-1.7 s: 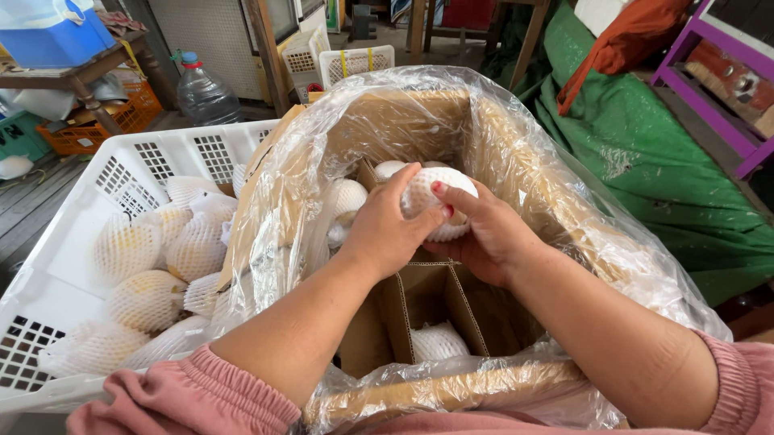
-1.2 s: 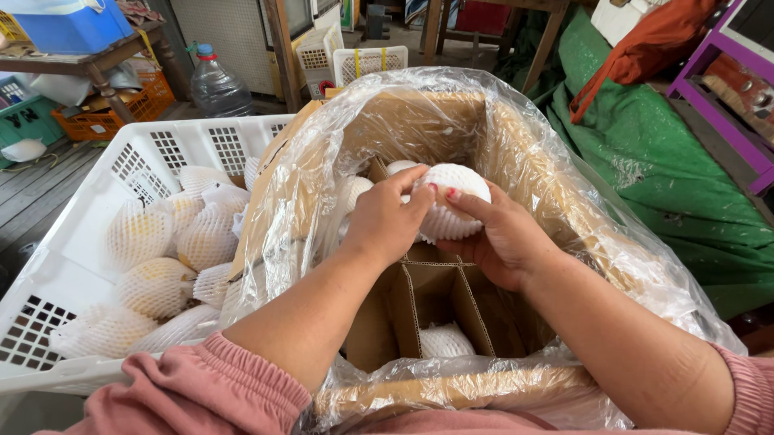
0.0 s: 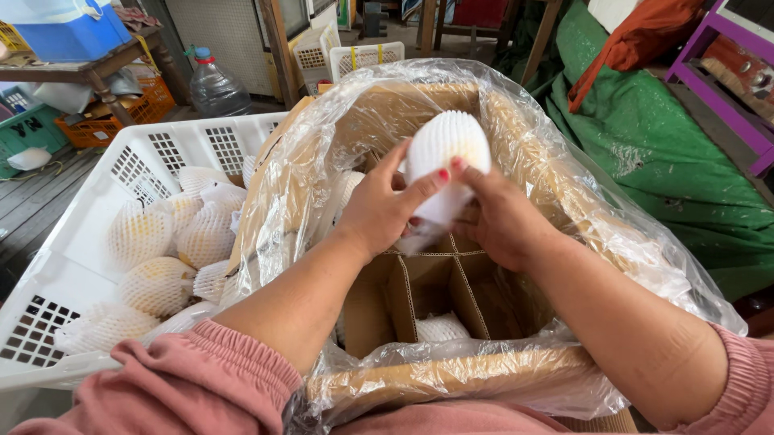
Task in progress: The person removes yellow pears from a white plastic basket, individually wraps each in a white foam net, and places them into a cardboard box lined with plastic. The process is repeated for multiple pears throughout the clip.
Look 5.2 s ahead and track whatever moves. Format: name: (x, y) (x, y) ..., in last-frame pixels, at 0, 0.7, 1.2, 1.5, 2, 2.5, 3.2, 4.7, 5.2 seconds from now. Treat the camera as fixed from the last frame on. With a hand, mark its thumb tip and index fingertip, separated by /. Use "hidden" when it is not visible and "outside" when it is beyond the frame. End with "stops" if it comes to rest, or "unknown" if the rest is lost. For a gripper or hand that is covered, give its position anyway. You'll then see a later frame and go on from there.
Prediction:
yellow pear: (447, 163) (457, 188) (445, 187) (437, 201) (424, 211) (468, 155) (430, 183) (469, 169) (480, 170)
white foam net: (447, 157) (462, 186) (442, 185) (434, 197) (418, 223) (435, 231) (478, 200) (479, 232) (494, 232)
white tissue paper: (423, 232) (444, 242) (452, 257) (447, 259) (448, 198) (505, 157) (417, 169) (432, 152) (427, 166)
left hand: (438, 184)/(407, 145) (455, 194)/(439, 161) (405, 164)/(417, 168) (408, 158)/(411, 174) (394, 139)/(399, 170) (423, 230)/(407, 231) (444, 203)/(417, 167) (440, 202)/(435, 110) (442, 251)/(448, 250)
right hand: (469, 159)/(451, 167) (488, 142)/(438, 161) (430, 213)/(468, 155) (420, 217)/(433, 181) (441, 190)/(411, 213) (523, 128)/(436, 145) (456, 165)/(434, 183) (474, 162)/(439, 164) (508, 149)/(457, 159)

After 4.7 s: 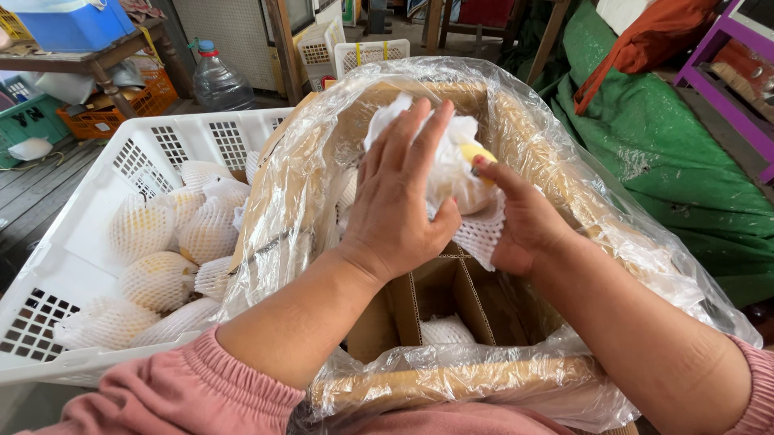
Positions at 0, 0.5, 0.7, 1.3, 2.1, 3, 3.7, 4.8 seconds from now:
yellow pear: (472, 169) (483, 170) (487, 168) (463, 172) (485, 189) (364, 144) (427, 168) (429, 178)
white foam net: (481, 233) (496, 233) (499, 236) (493, 230) (492, 247) (516, 179) (500, 210) (489, 222)
white tissue paper: (435, 151) (429, 166) (431, 188) (440, 179) (438, 135) (467, 177) (476, 156) (499, 142)
left hand: (443, 202)/(439, 108) (444, 252)/(450, 251) (434, 277)/(440, 281) (460, 191)/(429, 153) (481, 244)/(508, 181) (305, 127)/(387, 147) (411, 175)/(421, 141) (438, 178)/(423, 174)
right hand: (478, 162)/(442, 164) (512, 150)/(460, 159) (524, 149)/(465, 158) (502, 151)/(450, 166) (501, 153)/(462, 162) (514, 147)/(478, 154) (452, 177)/(435, 175) (450, 189)/(438, 172)

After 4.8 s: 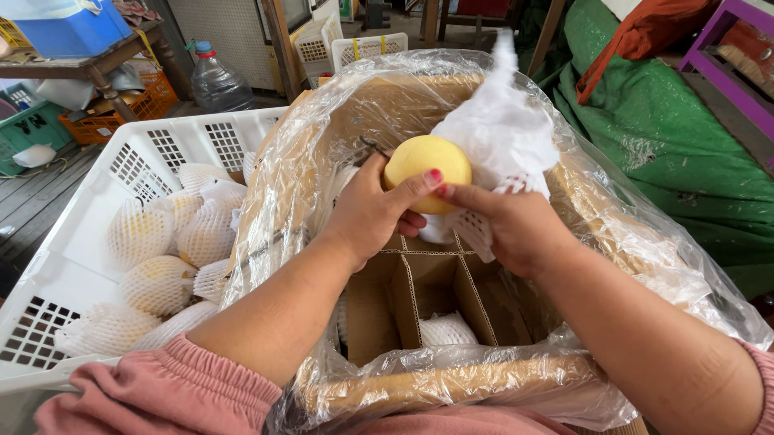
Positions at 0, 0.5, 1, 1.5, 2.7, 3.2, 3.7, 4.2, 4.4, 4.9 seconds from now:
yellow pear: (427, 174) (423, 192) (405, 170) (448, 171) (435, 183) (444, 200) (469, 159) (501, 163) (490, 182) (453, 182)
white foam net: (490, 217) (476, 235) (487, 228) (497, 222) (456, 242) (455, 251) (482, 232) (506, 257) (507, 266) hidden
white tissue paper: (498, 135) (501, 129) (514, 144) (497, 151) (457, 152) (465, 168) (400, 177) (409, 177) (386, 202) (435, 179)
left hand: (436, 173)/(421, 169) (428, 172)/(416, 165) (411, 168)/(397, 135) (467, 214)/(443, 122) (440, 225)/(429, 130) (434, 243)/(447, 139) (329, 144)/(347, 152) (466, 213)/(490, 224) (426, 165)/(444, 173) (405, 148)/(378, 135)
right hand: (449, 185)/(437, 167) (488, 153)/(453, 168) (519, 148)/(512, 134) (486, 167)/(467, 167) (436, 197)/(420, 186) (438, 195)/(420, 184) (512, 145)/(458, 147) (579, 146)/(458, 147) (568, 166)/(453, 165) (459, 224)/(445, 162)

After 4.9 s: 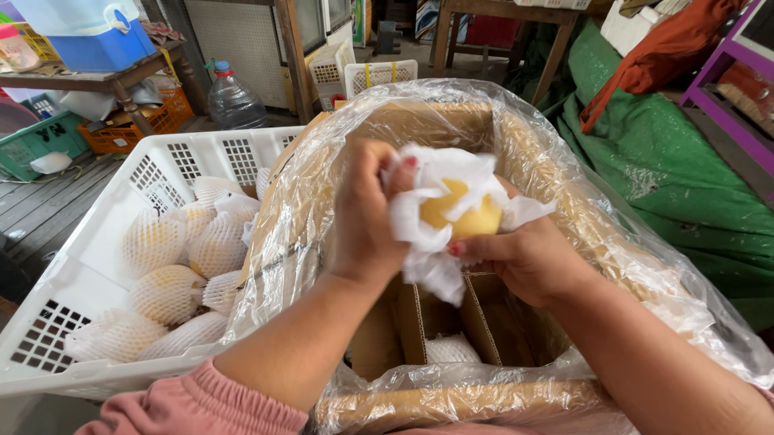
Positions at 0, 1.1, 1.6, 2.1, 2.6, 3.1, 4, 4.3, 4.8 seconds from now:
yellow pear: (462, 209) (403, 171) (458, 198) (419, 230) (434, 243) (442, 268) (437, 255) (209, 212) (168, 256)
white foam net: hidden (412, 189) (458, 198) (416, 230) (434, 243) (437, 265) (432, 249) (213, 212) (168, 256)
white tissue paper: (445, 205) hidden hidden (442, 228) (466, 271) (464, 292) (451, 273) (183, 197) hidden
left hand: (418, 175)/(393, 163) (428, 181)/(400, 150) (442, 186)/(414, 159) (397, 170)/(416, 187) (413, 191)/(413, 198) (404, 189)/(394, 187) (459, 327)/(408, 205) (210, 223)/(177, 191) (161, 238)/(145, 215)
right hand: (467, 249)/(454, 189) (459, 214)/(462, 166) (520, 156)/(442, 188) (460, 218)/(445, 191) (458, 196)/(418, 221) (444, 211)/(410, 241) (487, 190)/(397, 227) (384, 336)/(373, 272) (389, 378)/(373, 339)

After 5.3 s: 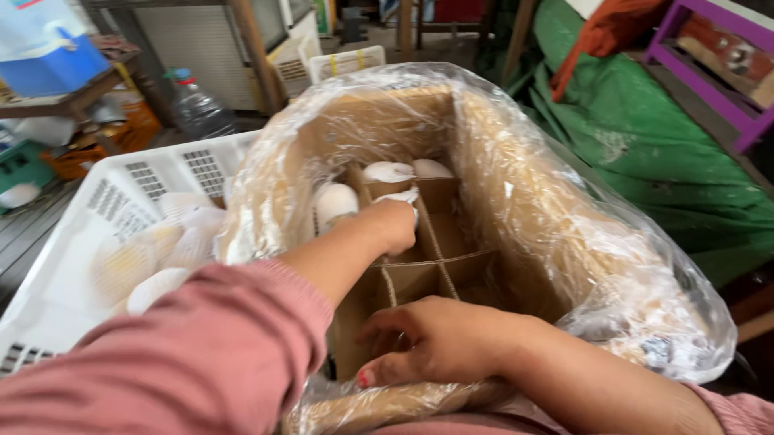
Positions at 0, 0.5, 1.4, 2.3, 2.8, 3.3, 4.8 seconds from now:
yellow pear: (399, 208) (414, 222) (414, 271) (393, 259) (401, 259) (476, 188) (418, 244)
white foam net: (402, 208) (423, 222) (414, 271) (385, 253) (367, 268) (422, 249) (437, 312)
white tissue paper: (402, 196) hidden hidden (400, 274) (403, 263) (480, 194) (434, 274)
left hand: (393, 239)/(397, 234) (413, 251)/(409, 206) (441, 274)/(395, 206) (345, 210)/(367, 209) (340, 219)/(359, 213) (388, 272)/(398, 259) (435, 284)/(429, 268)
right hand: (366, 386)/(366, 343) (383, 378)/(387, 325) (431, 232)/(407, 223) (403, 253)/(416, 206) (413, 240)/(402, 242) (545, 153)/(443, 163) (454, 195)/(413, 224)

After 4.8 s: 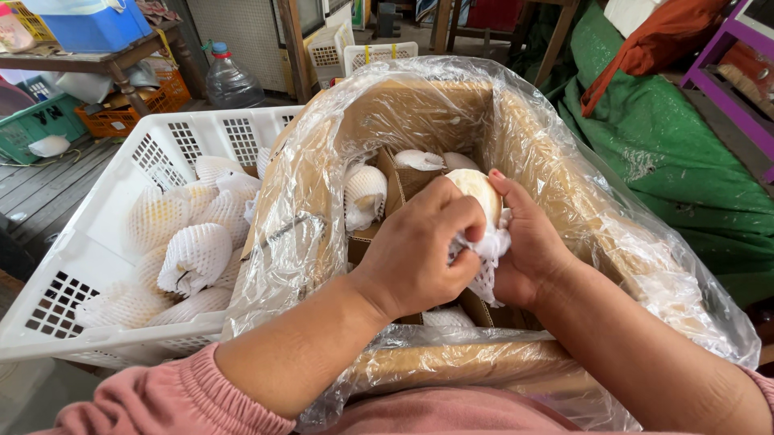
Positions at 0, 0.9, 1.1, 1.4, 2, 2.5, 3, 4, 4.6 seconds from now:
yellow pear: (469, 202) (449, 198) (455, 198) (460, 186) (445, 201) (434, 207) (445, 202) (462, 204) (453, 222)
white tissue paper: (481, 230) (427, 187) (438, 172) (448, 143) (448, 166) (396, 200) (387, 188) (434, 256) hidden
left hand: (471, 249)/(468, 232) (439, 127)/(430, 133) (452, 111)/(403, 78) (429, 172)/(429, 112) (441, 139)/(415, 94) (413, 128)/(396, 151) (393, 121)/(389, 139) (476, 262)/(455, 173) (470, 269)/(450, 192)
right hand: (493, 171)/(451, 195) (459, 194)/(423, 214) (480, 175)/(431, 195) (502, 160)/(440, 175) (485, 176)/(427, 203) (498, 181)/(425, 219) (484, 206)/(433, 208) (499, 223)/(457, 212) (481, 225)/(449, 222)

